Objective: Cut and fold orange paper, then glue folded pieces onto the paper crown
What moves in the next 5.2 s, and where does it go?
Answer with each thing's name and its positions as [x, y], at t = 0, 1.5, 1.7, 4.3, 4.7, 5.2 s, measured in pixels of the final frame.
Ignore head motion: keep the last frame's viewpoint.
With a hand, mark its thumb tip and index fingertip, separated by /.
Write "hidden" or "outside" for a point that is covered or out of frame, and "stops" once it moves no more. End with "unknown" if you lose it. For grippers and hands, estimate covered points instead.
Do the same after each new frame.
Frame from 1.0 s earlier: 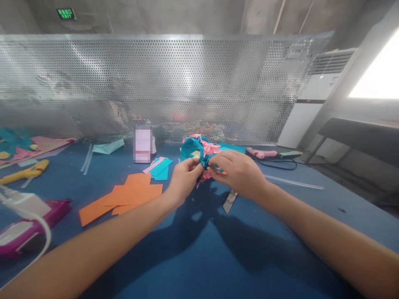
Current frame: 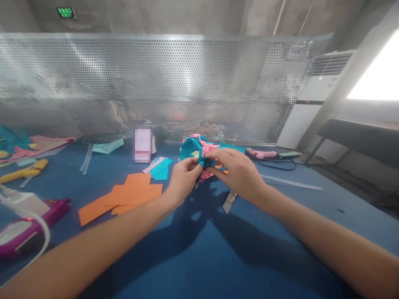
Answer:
green and black tool: [288, 154] [288, 154] [288, 154] [290, 164] [289, 167] [286, 167]
left hand: [208, 163]/[208, 161] [212, 166]/[207, 158] [210, 164]/[204, 155] [203, 156]/[200, 150] [203, 156]/[199, 150] [202, 150]/[198, 145]
right hand: [210, 166]/[206, 159] [215, 170]/[213, 168] [215, 171]/[212, 168] [296, 167]/[297, 164] [302, 173]/[294, 166] [299, 170]/[290, 162]

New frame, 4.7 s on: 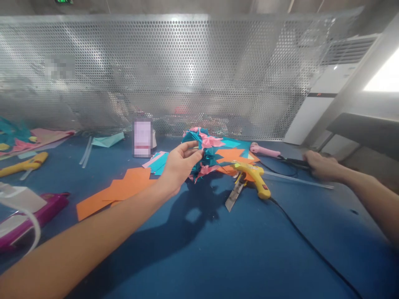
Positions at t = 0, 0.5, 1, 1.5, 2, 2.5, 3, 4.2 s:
teal and pink paper crown: [203, 152] [202, 150] [227, 119] [247, 129] [271, 146] [331, 139] [314, 130] [285, 125]
green and black tool: [299, 164] [296, 163] [298, 161] [297, 162] [299, 160] [301, 158] stops
left hand: [205, 151]/[201, 144] [204, 144]/[200, 139] [214, 103]/[214, 96] [224, 107]/[224, 100] [246, 124]/[248, 121] [275, 132]/[273, 122] [267, 134]/[260, 131] [261, 201]/[257, 209]
right hand: [313, 170]/[304, 163] [310, 167]/[301, 158] [300, 162]/[292, 158] [305, 165]/[302, 160] unknown

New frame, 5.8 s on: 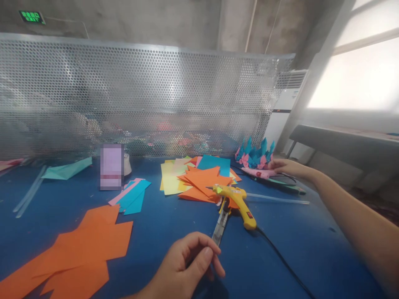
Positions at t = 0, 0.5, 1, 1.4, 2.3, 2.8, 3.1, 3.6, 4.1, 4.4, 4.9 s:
teal and pink paper crown: [255, 156] [247, 155] stops
yellow glue gun: [236, 201] [236, 201] [236, 201] [234, 198] [242, 188] [247, 182] stops
yellow utility knife: [222, 220] [222, 220] [222, 220] [222, 220] [222, 220] [235, 219] [238, 174] [227, 191] [225, 191] [224, 191] [221, 191]
left hand: [215, 245]/[217, 256] [212, 241]/[215, 255] [189, 210]/[194, 211] [206, 247]/[216, 234] [236, 269]/[246, 248] [205, 234]/[218, 226] [182, 193]/[186, 188] [200, 183]/[200, 179] [156, 165]/[151, 155] [141, 176]/[130, 165] [190, 182]/[186, 170]
right hand: [268, 164]/[269, 168] [268, 156]/[264, 158] [226, 192]/[227, 182] [230, 207]/[241, 200] unknown

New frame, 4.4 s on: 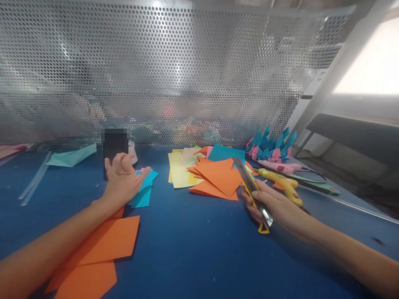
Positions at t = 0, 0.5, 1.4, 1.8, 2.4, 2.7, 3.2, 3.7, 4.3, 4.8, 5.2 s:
yellow utility knife: [252, 194] [251, 194] [259, 182] [244, 171] [238, 172] stops
stack of orange folded papers: [216, 179] [217, 178] [210, 200] [207, 236] [201, 230] [205, 215] [209, 202] [212, 214] [219, 196] [215, 184] [202, 183]
left hand: [147, 170]/[134, 156] [206, 178]/[201, 164] [208, 195]/[207, 185] [197, 231]/[208, 209] [195, 220]/[194, 206] [200, 205]/[201, 192] [202, 197]/[202, 184] [218, 206]/[202, 183] [194, 177]/[185, 166] [194, 198]/[202, 193] [211, 221]/[219, 214]
right hand: [247, 196]/[250, 198] [247, 191]/[250, 195] [258, 178]/[254, 174] [252, 185]/[242, 168] [231, 189]/[220, 186] [228, 202]/[220, 186] [233, 184]/[230, 175] [226, 201]/[229, 169] [225, 187]/[223, 168] [216, 170]/[214, 156] [215, 195]/[212, 177]

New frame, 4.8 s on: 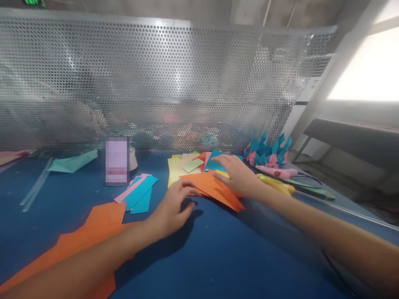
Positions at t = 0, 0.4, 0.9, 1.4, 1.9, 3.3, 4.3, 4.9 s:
stack of orange folded papers: [212, 189] [200, 187] [203, 183] [202, 191] [211, 188] stops
orange paper sheet: hidden hidden hidden hidden [204, 233] [203, 232] [201, 227] [214, 245]
left hand: [192, 202]/[200, 197] [208, 224]/[216, 217] [198, 190]/[203, 185] [193, 189]/[197, 186] [195, 195]/[201, 190] [204, 204]/[206, 195] [203, 214]/[206, 195] [215, 239]/[217, 216]
right hand: [214, 174]/[211, 161] [212, 199]/[210, 182] [224, 193]/[213, 183] [229, 215]/[206, 206] [230, 234]/[208, 230] [231, 232]/[212, 230] [233, 217]/[227, 216] [236, 216]/[230, 216]

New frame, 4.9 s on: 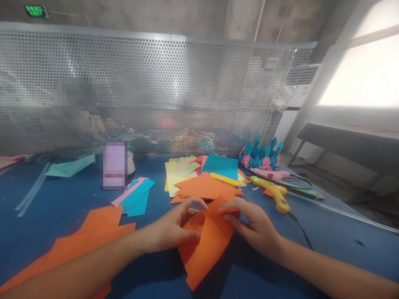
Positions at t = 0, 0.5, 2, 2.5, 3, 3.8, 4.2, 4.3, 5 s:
orange paper sheet: [207, 241] [208, 239] [217, 232] [217, 232] [214, 229] stops
left hand: [207, 235]/[210, 214] [204, 221]/[209, 232] [208, 220]/[196, 206] [210, 220]/[201, 214] [205, 215]/[193, 213] [202, 213]/[199, 209] [201, 212]/[196, 208] [201, 212]/[195, 208] [202, 213]/[198, 212]
right hand: [227, 213]/[222, 214] [224, 213]/[221, 214] [215, 218]/[206, 215] [215, 218]/[207, 221] [212, 215]/[204, 213] [212, 216]/[203, 214] [211, 215]/[207, 220] [211, 215]/[207, 219] [210, 216]/[206, 215]

